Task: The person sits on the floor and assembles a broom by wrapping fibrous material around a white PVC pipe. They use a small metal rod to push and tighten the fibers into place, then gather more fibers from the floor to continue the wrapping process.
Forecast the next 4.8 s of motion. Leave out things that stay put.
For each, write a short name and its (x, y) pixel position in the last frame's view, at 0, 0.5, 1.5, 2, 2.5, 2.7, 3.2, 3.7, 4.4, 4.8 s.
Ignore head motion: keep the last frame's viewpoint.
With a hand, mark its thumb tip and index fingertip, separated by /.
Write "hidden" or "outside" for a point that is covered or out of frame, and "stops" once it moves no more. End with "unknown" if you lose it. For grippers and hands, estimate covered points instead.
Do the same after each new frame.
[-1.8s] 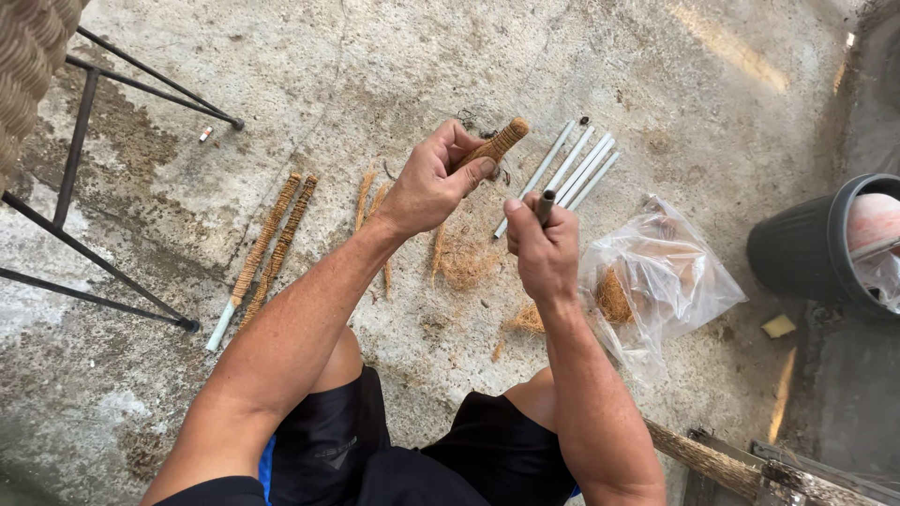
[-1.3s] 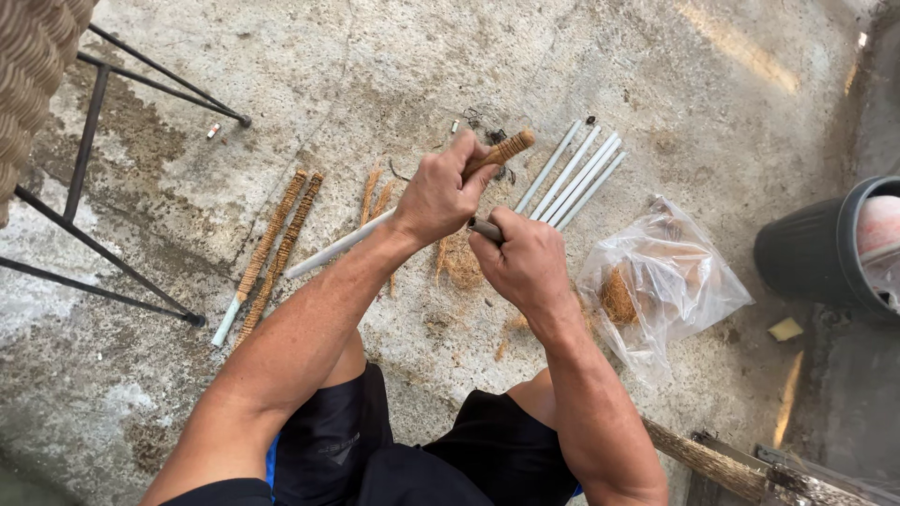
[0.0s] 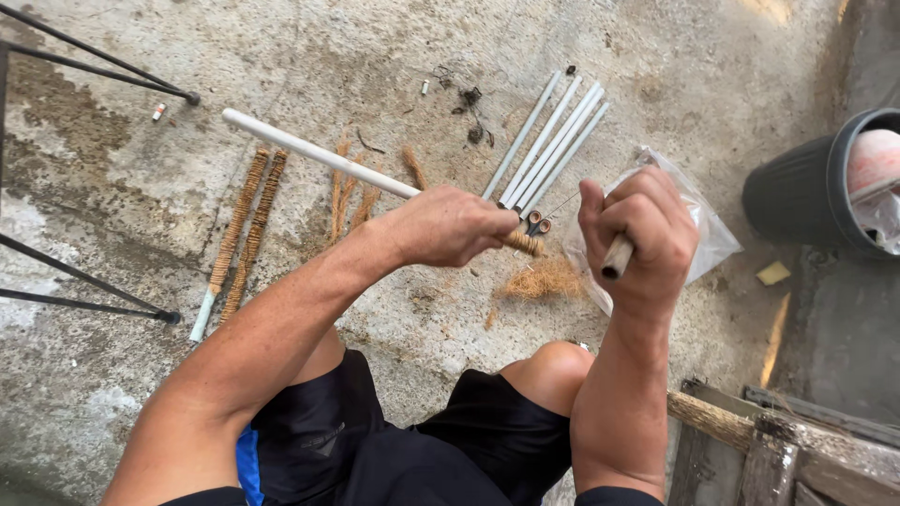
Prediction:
white PVC pipe with fiber-wrapped tip: (390, 186) (421, 210) (384, 85) (336, 161) (410, 194) (411, 199) (419, 99) (414, 123) (347, 162) (398, 188)
short dark metal rod: (619, 254) (629, 156) (473, 233) (468, 260) (636, 166) (634, 143) (551, 163) (473, 217) (523, 210) (596, 173)
left hand: (502, 247)/(492, 238) (523, 269)/(514, 259) (407, 82)/(394, 83) (459, 148)/(450, 155) (513, 260)/(502, 246) (519, 255)/(508, 242) (444, 97)/(423, 80) (448, 117)/(432, 106) (485, 188)/(472, 195) (509, 247)/(491, 239)
right hand: (578, 183)/(608, 226) (579, 141)/(609, 176) (442, 215)/(467, 261) (483, 219)/(495, 243) (584, 156)/(618, 195) (571, 156)/(608, 181) (507, 165)/(526, 205) (447, 208)/(467, 241) (503, 203)/(533, 214) (540, 176)/(577, 195)

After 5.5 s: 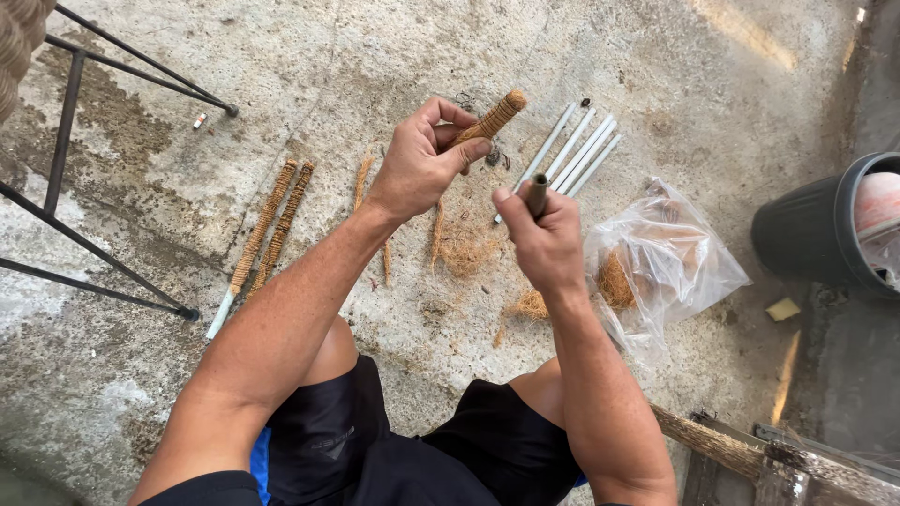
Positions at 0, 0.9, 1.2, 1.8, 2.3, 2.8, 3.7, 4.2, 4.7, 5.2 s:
white PVC pipe with fiber-wrapped tip: (464, 141) (372, 190) (367, 188) (429, 211) (475, 192) (428, 183) (387, 190) (385, 181) (377, 171) (427, 195)
short dark metal rod: (536, 195) (478, 257) (484, 280) (632, 198) (606, 166) (571, 204) (479, 259) (472, 276) (525, 273) (644, 194)
left hand: (484, 145)/(475, 127) (474, 148)/(460, 135) (479, 165)/(468, 156) (530, 278)/(518, 257) (513, 201)/(514, 188) (459, 123)/(464, 120) (482, 157)/(478, 152) (480, 158)/(482, 138) (498, 196)/(495, 187) (529, 260)/(542, 242)
right hand: (503, 196)/(522, 235) (458, 245)/(495, 264) (490, 250)/(510, 258) (579, 174)/(613, 203) (560, 169)/(570, 183) (539, 189)/(547, 235) (459, 245)/(502, 266) (457, 259)/(494, 274) (536, 227)/(540, 241) (594, 167)/(625, 200)

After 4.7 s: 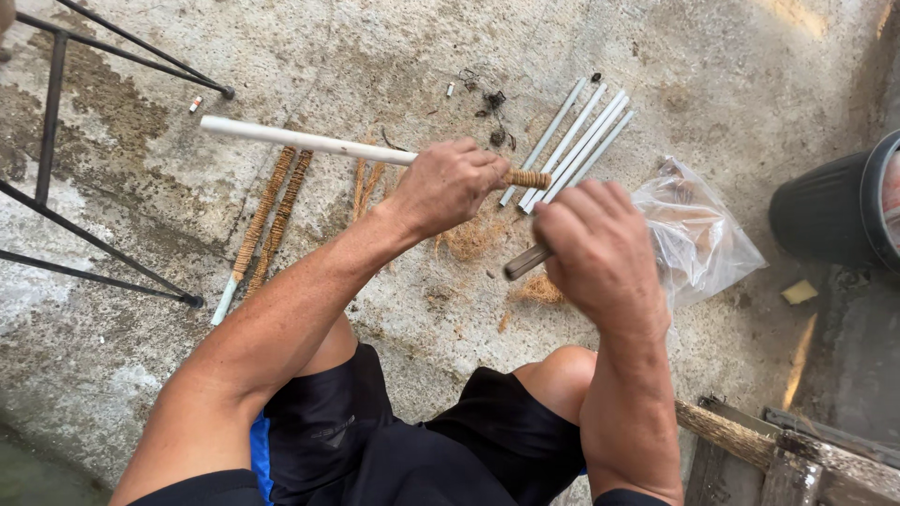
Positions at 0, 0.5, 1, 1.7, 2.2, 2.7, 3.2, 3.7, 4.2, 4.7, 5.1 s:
white PVC pipe with fiber-wrapped tip: (377, 153) (428, 178) (475, 133) (371, 166) (362, 151) (426, 175) (461, 114) (432, 103) (367, 160) (342, 147) (364, 145)
short dark metal rod: (530, 260) (655, 177) (600, 151) (459, 248) (514, 241) (629, 171) (585, 161) (494, 209) (464, 241) (494, 267) (558, 296)
left hand: (502, 179)/(499, 169) (534, 246)/(548, 227) (495, 138)/(505, 128) (464, 124)/(462, 125) (489, 161)/(478, 170) (526, 247)/(517, 244) (468, 117)/(469, 111) (451, 102)/(447, 100) (456, 109)/(454, 110) (445, 101)/(439, 109) (487, 156)/(470, 170)
right hand: (542, 212)/(545, 226) (603, 149)/(635, 183) (560, 154)/(577, 183) (443, 239)/(475, 251) (513, 218)/(540, 231) (576, 159)/(617, 186) (541, 160)/(560, 196) (473, 201)/(491, 234) (449, 228)/(478, 251) (473, 239)/(514, 265) (533, 216)/(564, 253)

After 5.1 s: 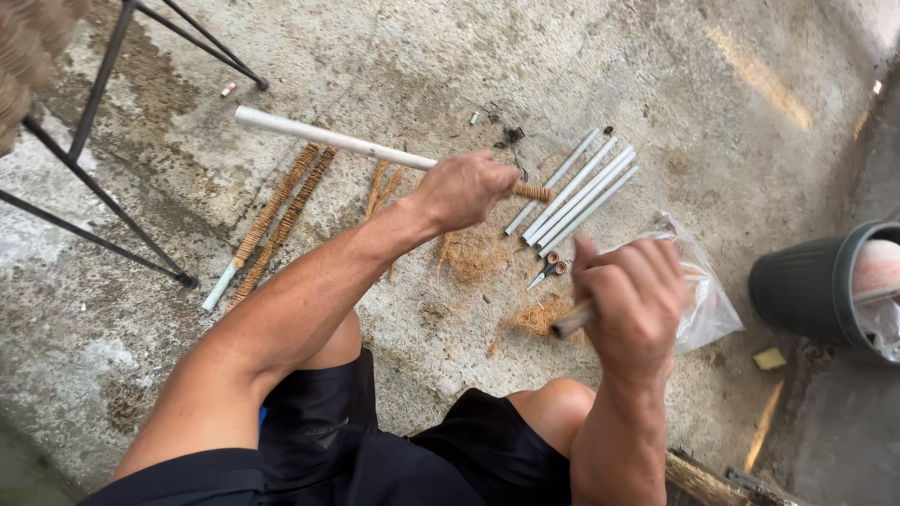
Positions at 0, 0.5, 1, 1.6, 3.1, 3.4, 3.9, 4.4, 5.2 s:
white PVC pipe with fiber-wrapped tip: (395, 156) (455, 203) (479, 112) (434, 109) (421, 179) (400, 243) (372, 290) (378, 291) (381, 315)
short dark metal rod: (577, 319) (688, 208) (642, 196) (520, 260) (644, 207) (573, 255) (513, 318) (520, 326) (522, 369)
left hand: (510, 182)/(492, 193) (532, 297)/(527, 290) (488, 107)/(491, 106) (461, 103)/(458, 105) (442, 111)/(459, 100) (434, 185)/(448, 178) (425, 244)/(428, 239) (427, 256)/(430, 251) (450, 306)/(451, 296)
right hand: (561, 242)/(587, 279) (643, 179)/(657, 220) (599, 185)/(610, 217) (486, 242)/(506, 285) (640, 194)/(622, 215) (577, 243)/(565, 259) (522, 306)/(509, 303) (528, 316)/(517, 307) (518, 364)/(523, 353)

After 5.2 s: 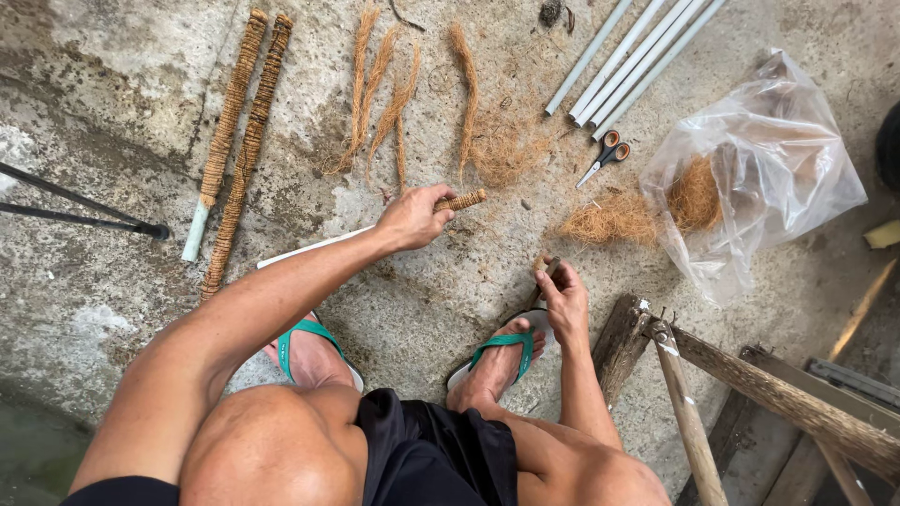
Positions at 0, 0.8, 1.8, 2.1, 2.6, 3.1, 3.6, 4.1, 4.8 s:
white PVC pipe with fiber-wrapped tip: (370, 231) (373, 233) (380, 236) (380, 242) (378, 233) (384, 230) (387, 231) (400, 230) (403, 231)
short thin coconut fiber strand: (401, 155) (401, 155) (401, 155) (401, 155) (401, 155) (401, 155) (401, 155) (401, 155) (412, 130)
left hand: (453, 215)/(455, 200) (451, 219)/(453, 210) (455, 230)/(461, 218) (457, 227)/(459, 220) (455, 230)/(463, 218) (462, 232)/(466, 224) (463, 227)/(464, 223) (463, 228)/(470, 226) (463, 227)/(469, 228)
right hand: (539, 273)/(546, 258) (533, 284)/(539, 272) (550, 286)/(556, 281) (547, 287)/(551, 281) (542, 288)/(545, 285) (559, 242)/(569, 243) (460, 93)/(469, 99) (415, 58)/(424, 71) (414, 65)/(423, 65)

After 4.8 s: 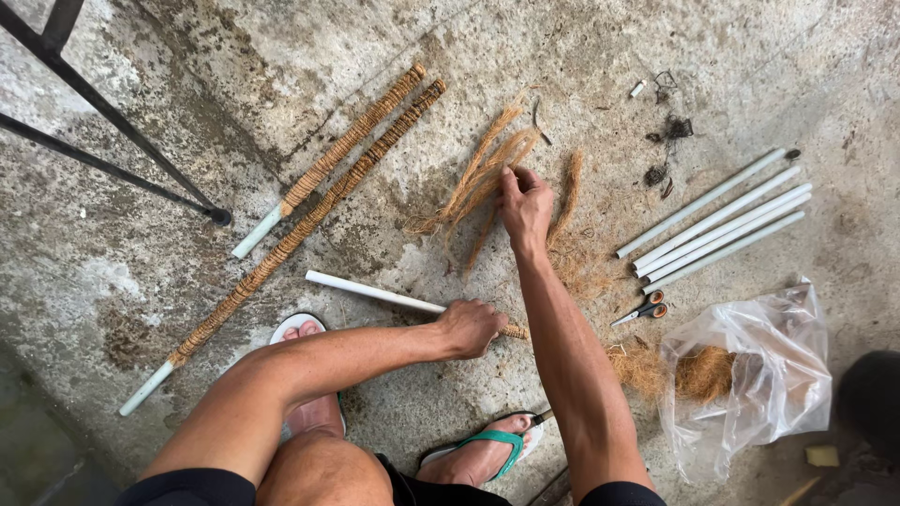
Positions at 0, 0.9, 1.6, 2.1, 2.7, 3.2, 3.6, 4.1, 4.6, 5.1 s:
white PVC pipe with fiber-wrapped tip: (419, 304) (416, 301) (417, 303) (415, 304) (414, 304) (405, 309) (404, 311) (392, 340) (391, 354) (390, 351)
short thin coconut fiber strand: (484, 233) (510, 226) (502, 196) (509, 251) (487, 243) stops
long thick coconut fiber strand: (570, 201) (570, 201) (570, 201) (570, 201) (565, 213) (563, 215) (566, 214) (568, 238) (567, 237) (567, 231)
left hand: (479, 327)/(482, 329) (475, 332)/(491, 322) (486, 328)/(488, 328) (475, 331)/(484, 329) (479, 330)/(487, 326) (475, 332)/(484, 319) (476, 329)/(483, 315) (459, 344)/(470, 326) (463, 349)/(467, 328) (473, 264)/(466, 262)
right hand: (507, 172)/(510, 170) (519, 205)/(529, 207) (501, 174)/(507, 177) (524, 234)/(532, 228) (565, 210)/(586, 204) (551, 227)/(556, 228) (538, 231)/(543, 229) (528, 248)/(532, 247) (558, 224)/(567, 226) (556, 219)/(557, 220)

